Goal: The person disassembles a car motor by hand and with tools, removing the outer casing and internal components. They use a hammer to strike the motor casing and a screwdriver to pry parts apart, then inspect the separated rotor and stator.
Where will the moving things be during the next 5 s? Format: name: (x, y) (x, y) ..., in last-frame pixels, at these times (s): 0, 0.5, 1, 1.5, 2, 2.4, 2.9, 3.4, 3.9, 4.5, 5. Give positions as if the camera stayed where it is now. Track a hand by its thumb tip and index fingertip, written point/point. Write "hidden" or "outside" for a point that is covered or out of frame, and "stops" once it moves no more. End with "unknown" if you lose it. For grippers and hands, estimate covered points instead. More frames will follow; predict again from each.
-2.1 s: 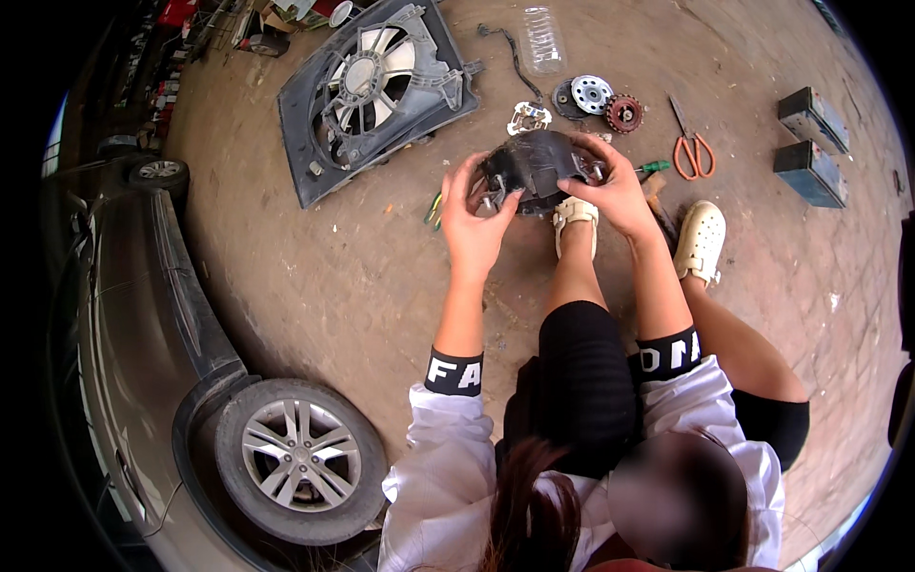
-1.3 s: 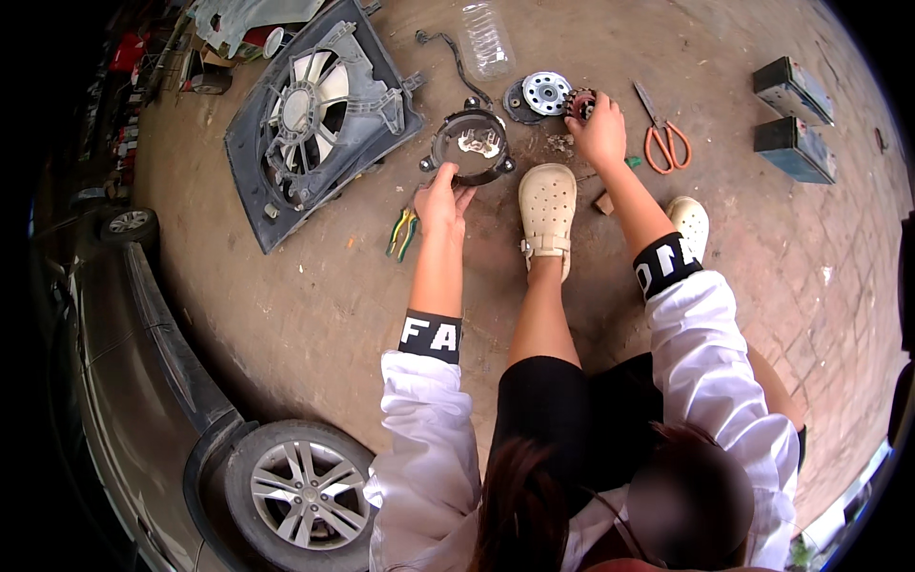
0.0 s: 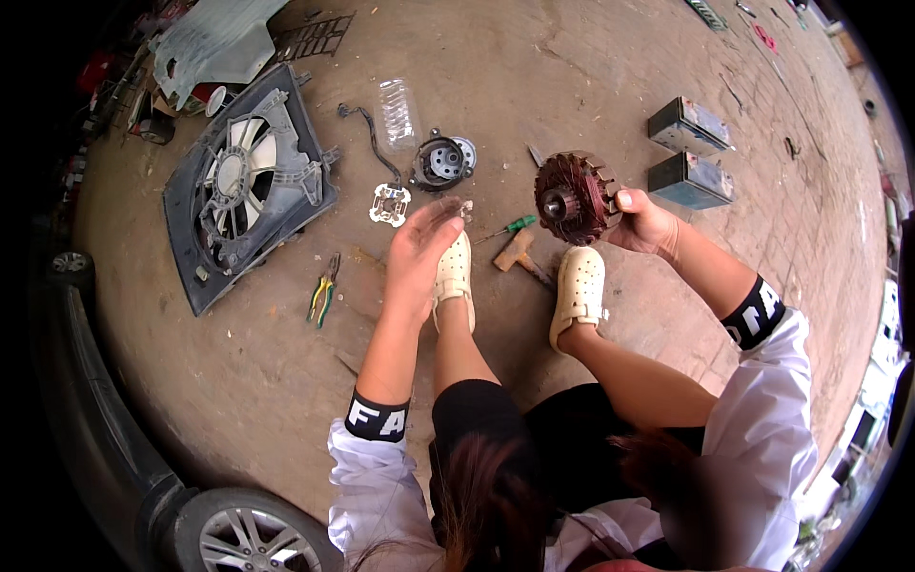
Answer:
copper-wound motor rotor: (575, 197) (526, 531) outside outside outside outside outside (404, 570) (418, 562) (466, 568) (466, 571)
left hand: (455, 224)/(445, 202) outside/(406, 549) outside (448, 569)/outside outside outside outside (459, 564)/outside (472, 558)/outside outside outside
right hand: (611, 194)/(555, 191) outside/(489, 496) outside outside outside/(392, 550) outside/(392, 552) outside/(379, 531) (413, 550)/(363, 530) (417, 545)/(362, 512) (519, 539)/(397, 536) (534, 513)/(400, 528)

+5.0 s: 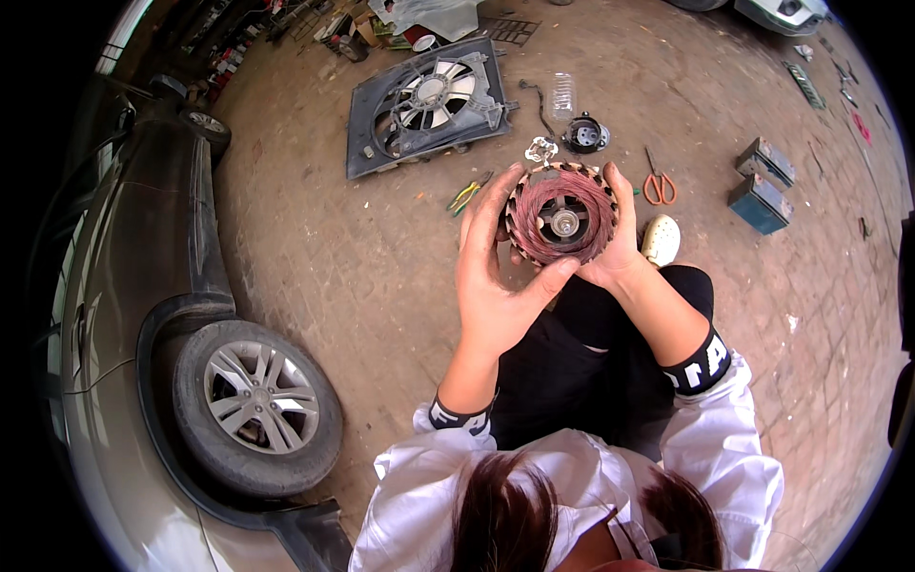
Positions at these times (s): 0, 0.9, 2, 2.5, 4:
copper-wound motor rotor: (560, 216) (548, 200) (558, 187) (562, 188) (556, 183)
left hand: (572, 254)/(513, 176) (510, 181)/(507, 169) (497, 253)/(471, 190) (451, 259)/(459, 179) (554, 222)/(534, 177)
right hand: (614, 161)/(540, 168) (592, 154)/(528, 174) (609, 147)/(531, 160) (610, 146)/(529, 164) (602, 138)/(539, 157)

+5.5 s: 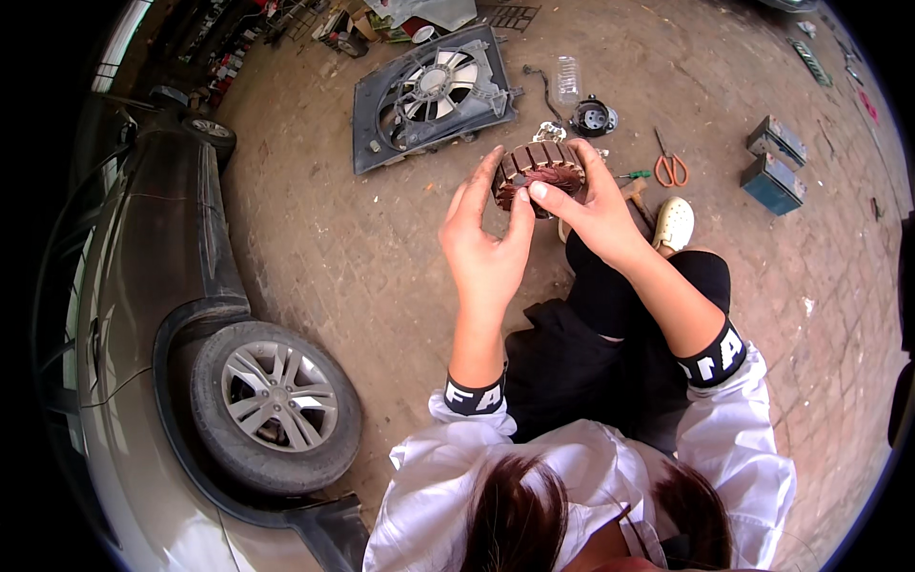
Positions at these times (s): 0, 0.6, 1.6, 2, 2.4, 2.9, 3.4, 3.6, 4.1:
copper-wound motor rotor: (539, 177) (544, 173) (544, 178) (543, 183) (495, 209) (487, 226) (476, 234) (468, 248) (427, 293)
left hand: (514, 192)/(494, 152) (512, 198)/(493, 157) (490, 194)/(481, 163) (527, 208)/(493, 159) (486, 254)/(490, 187) (486, 281)/(469, 195) (461, 291)/(462, 205) (427, 299)/(472, 197) (359, 332)/(441, 247)
right hand: (534, 188)/(550, 153) (527, 201)/(560, 153) (523, 208)/(562, 163) (528, 208)/(565, 160) (524, 253)/(527, 195) (539, 253)/(530, 234) (519, 362)/(500, 323) (422, 468)/(421, 429) (442, 498)/(426, 458)

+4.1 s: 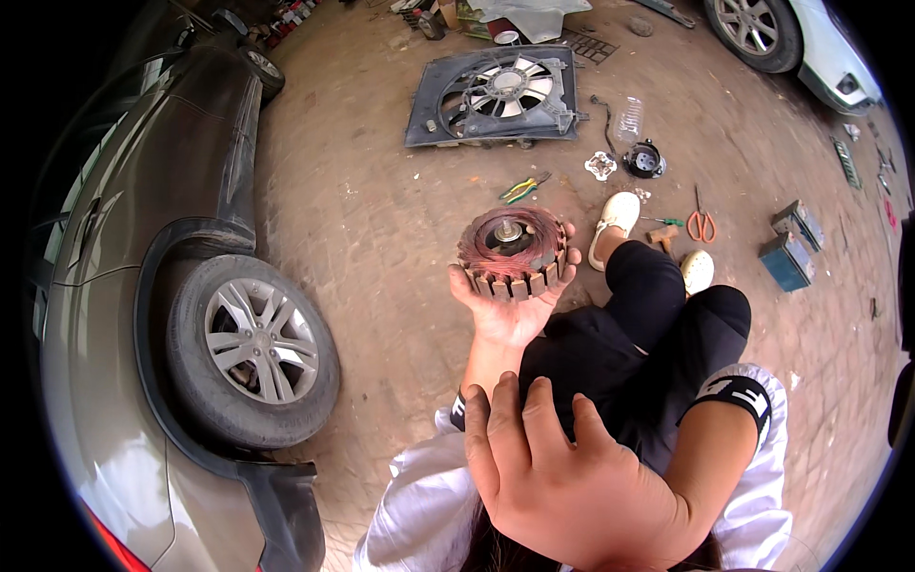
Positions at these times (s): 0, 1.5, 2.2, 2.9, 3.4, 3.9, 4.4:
copper-wound motor rotor: (512, 250) (585, 250) (605, 249) (617, 249) (625, 247) (622, 244) (619, 243)
left hand: (428, 271)/(536, 213) (589, 279)/(581, 238) (598, 281)/(585, 241) (601, 284)/(586, 244) (607, 288)/(594, 248) (598, 278)/(590, 256) (606, 273)/(596, 267)
right hand: (510, 454)/(507, 403) (619, 273)/(598, 234) (617, 287)/(617, 234) (623, 300)/(633, 233) (631, 299)/(640, 234) (641, 287)/(636, 232) (646, 277)/(630, 230)

